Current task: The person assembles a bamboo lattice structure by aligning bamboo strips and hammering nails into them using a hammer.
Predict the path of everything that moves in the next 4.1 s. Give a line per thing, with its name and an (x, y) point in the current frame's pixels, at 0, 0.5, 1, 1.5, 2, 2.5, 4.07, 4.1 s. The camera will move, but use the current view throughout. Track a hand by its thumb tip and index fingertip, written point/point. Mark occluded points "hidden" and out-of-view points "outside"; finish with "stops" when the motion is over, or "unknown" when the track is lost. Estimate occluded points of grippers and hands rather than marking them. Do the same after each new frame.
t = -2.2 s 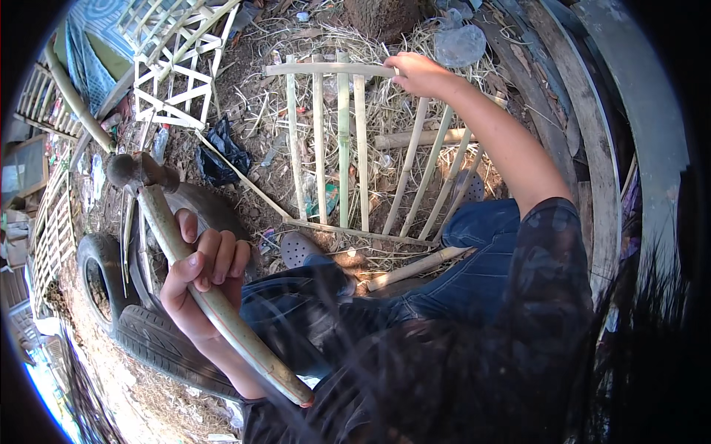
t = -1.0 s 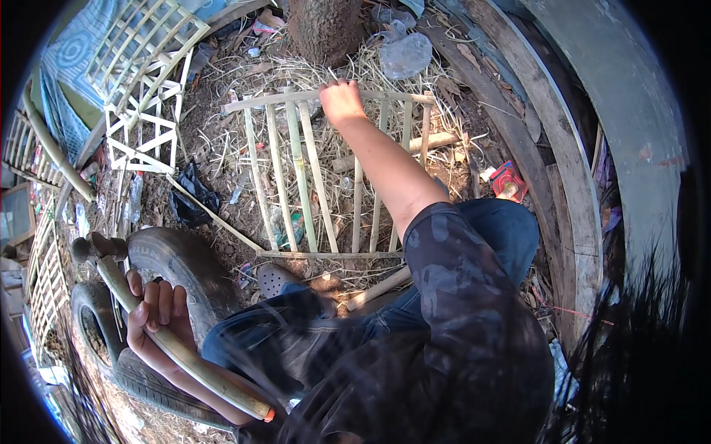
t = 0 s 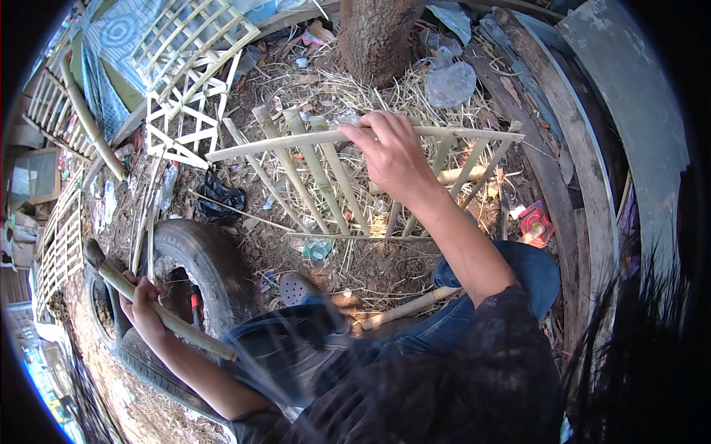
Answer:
hammer with bamboo handle: (147, 302) (153, 248) (235, 242) (271, 267) (249, 301) (271, 290) stops
bamboo slat lattice panel: (372, 183) (357, 180) (341, 198) (361, 198) (346, 204) (351, 207) (379, 191) (378, 192)
left hand: (146, 280)/(136, 270) (169, 244)/(155, 231) (238, 260)/(233, 250) (265, 285)/(264, 279) (266, 294)/(263, 279) (292, 208)/(296, 182) (358, 148)/(355, 135) (357, 148)/(354, 134)
right hand: (366, 143)/(343, 129) (390, 127)/(370, 113) (389, 163)/(366, 146) (394, 188)/(377, 168) (369, 216)/(356, 201) (373, 219)/(365, 212) (451, 164)/(449, 132) (453, 163)/(452, 129)

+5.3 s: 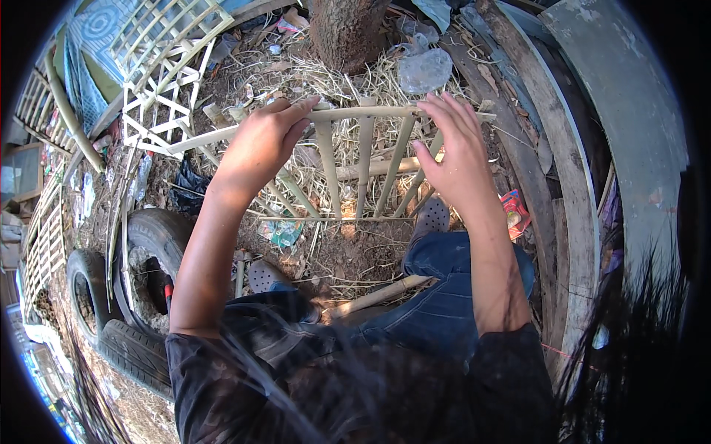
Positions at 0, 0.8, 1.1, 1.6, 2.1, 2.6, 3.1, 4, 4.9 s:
bamboo slat lattice panel: (342, 166) (314, 172) (327, 169) (337, 155) (343, 152) (350, 145) (334, 134) (324, 158) (321, 158)
left hand: (305, 123)/(316, 97) (311, 122)/(321, 99) (305, 119)/(315, 96) (304, 102)/(316, 80) (303, 97)/(316, 77) (309, 75)/(319, 57) (306, 70)/(315, 56) (307, 111)/(311, 102) (307, 133)/(313, 104)
right hand: (423, 139)/(423, 103) (406, 139)/(396, 108) (414, 134)/(411, 104) (424, 137)/(427, 107) (449, 122)/(451, 101) (462, 127)/(467, 107) (449, 126)/(452, 107) (396, 150)/(397, 139) (317, 144)/(325, 129)

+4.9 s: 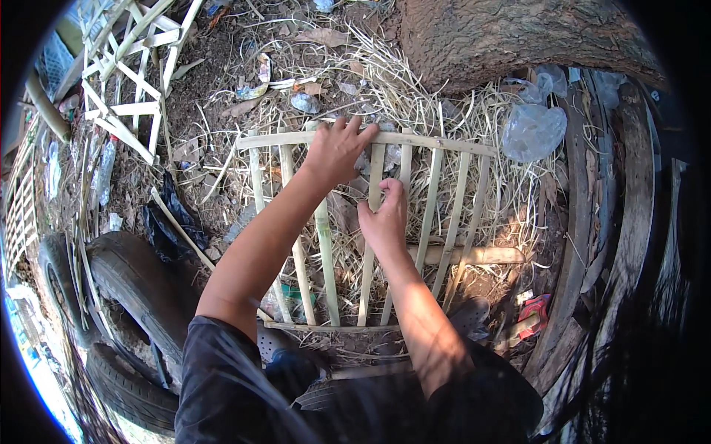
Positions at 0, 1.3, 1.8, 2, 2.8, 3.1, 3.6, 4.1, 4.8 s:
bamboo slat lattice panel: (367, 228) (363, 230) (359, 227) (367, 224) (367, 228) (365, 229) (369, 228) (364, 215) (369, 211)
left hand: (350, 169)/(372, 127) outside/(250, 424) outside/(253, 425) (281, 442)/(256, 420) outside/(265, 435) outside/(273, 438) outside outside/(278, 434) outside
right hand: (365, 201)/(384, 183) (366, 259)/(385, 233) (383, 253)/(398, 243) (394, 249)/(408, 238) (394, 258)/(404, 247) (390, 265)/(402, 254) (429, 304)/(455, 284) (441, 304)/(459, 284) (421, 303)/(429, 289)

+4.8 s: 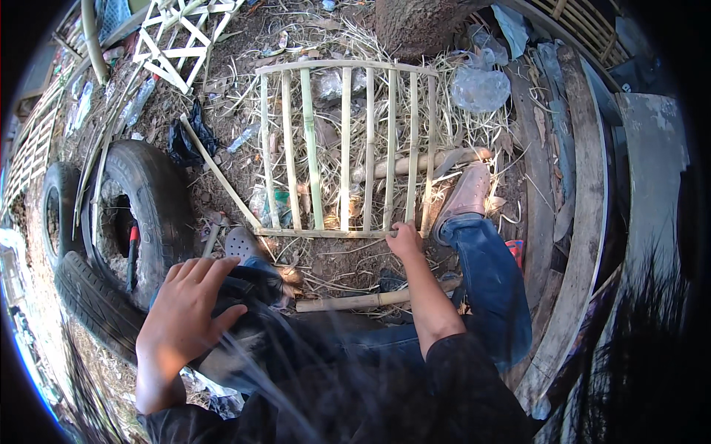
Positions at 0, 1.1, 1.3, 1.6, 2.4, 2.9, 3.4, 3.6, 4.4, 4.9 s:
hammer with bamboo handle: (211, 239) (211, 239) (211, 239) (211, 239) (211, 239) (211, 239) (202, 257) (199, 264) (200, 251) (217, 247)
bamboo slat lattice panel: (345, 150) (350, 168) (349, 166) (349, 166) (345, 163) (341, 155) (341, 164) (343, 162) stops
left hand: (238, 307)/(232, 259) (228, 312)/(213, 265) (226, 314)/(211, 266) (200, 314)/(183, 268) (241, 223)/(250, 211) (243, 189)/(228, 174) (224, 222)/(224, 215) (227, 241)/(226, 237) (224, 241)/(222, 238) (225, 265)/(222, 265)
right hand: (389, 237)/(397, 225) (380, 247)/(387, 241) (362, 226)/(369, 216) (330, 215)/(338, 204) (335, 260)/(337, 248) (327, 251)/(330, 240) (331, 250)/(333, 240) (337, 253)/(339, 243) (329, 261)/(333, 251) (324, 257)/(328, 248)

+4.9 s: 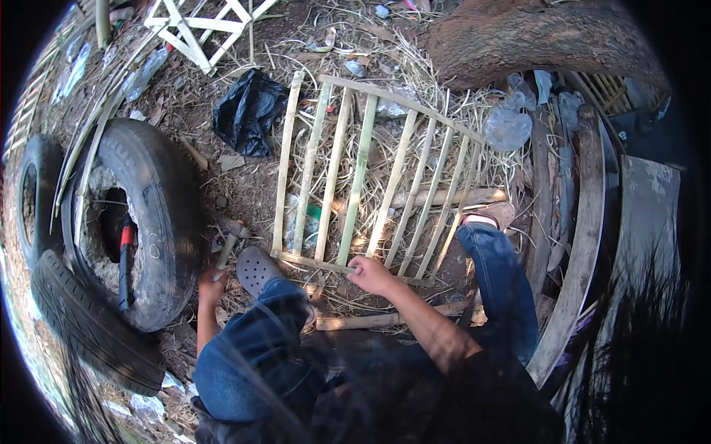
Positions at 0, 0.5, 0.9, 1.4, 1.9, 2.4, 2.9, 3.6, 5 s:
hammer with bamboo handle: (223, 258) (221, 261) (216, 273) (156, 268) (330, 353) (469, 336) (458, 319) (457, 316) (447, 254)
bamboo slat lattice panel: (380, 180) (374, 187) (374, 183) (393, 193) (393, 193) (393, 193) (393, 193) (393, 193) (377, 189)
small metal nail: hidden hidden hidden hidden hidden hidden (418, 341) (412, 340) (407, 113)
left hand: (228, 276)/(224, 276) (219, 293)/(218, 292) (208, 299)/(207, 300) (155, 319)/(153, 325) (331, 427)/(305, 418) (435, 371)/(432, 367) (419, 347)/(418, 345) (410, 347)/(405, 346) (406, 115)/(407, 110)
right hand: (349, 278)/(351, 267) (345, 278)/(347, 267) (351, 275)/(354, 265) (311, 286)/(305, 262) (328, 367)/(286, 324) (430, 344)/(420, 339) (426, 333)/(418, 325) (419, 339)/(421, 338) (429, 295)/(430, 293)

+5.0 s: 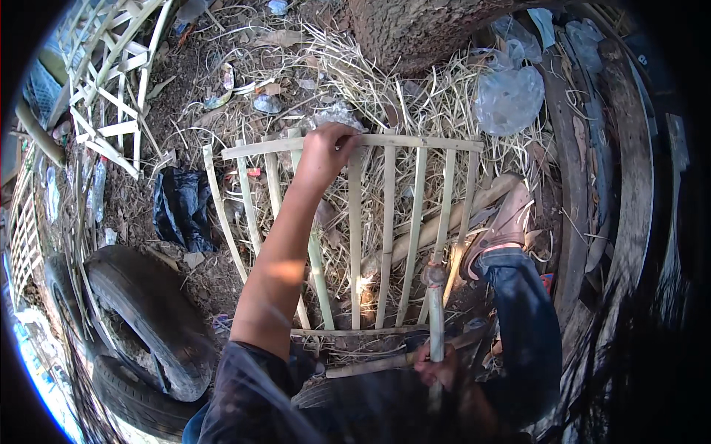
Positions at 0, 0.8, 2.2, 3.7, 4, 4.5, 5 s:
hammer with bamboo handle: (437, 322) (436, 246) (401, 195) stops
right hand: (417, 365)/(422, 360) (406, 282)/(413, 284) (383, 231)/(392, 235) (387, 232)/(395, 237) (386, 234)/(395, 234) (386, 231)/(396, 235) (389, 229)/(399, 233)

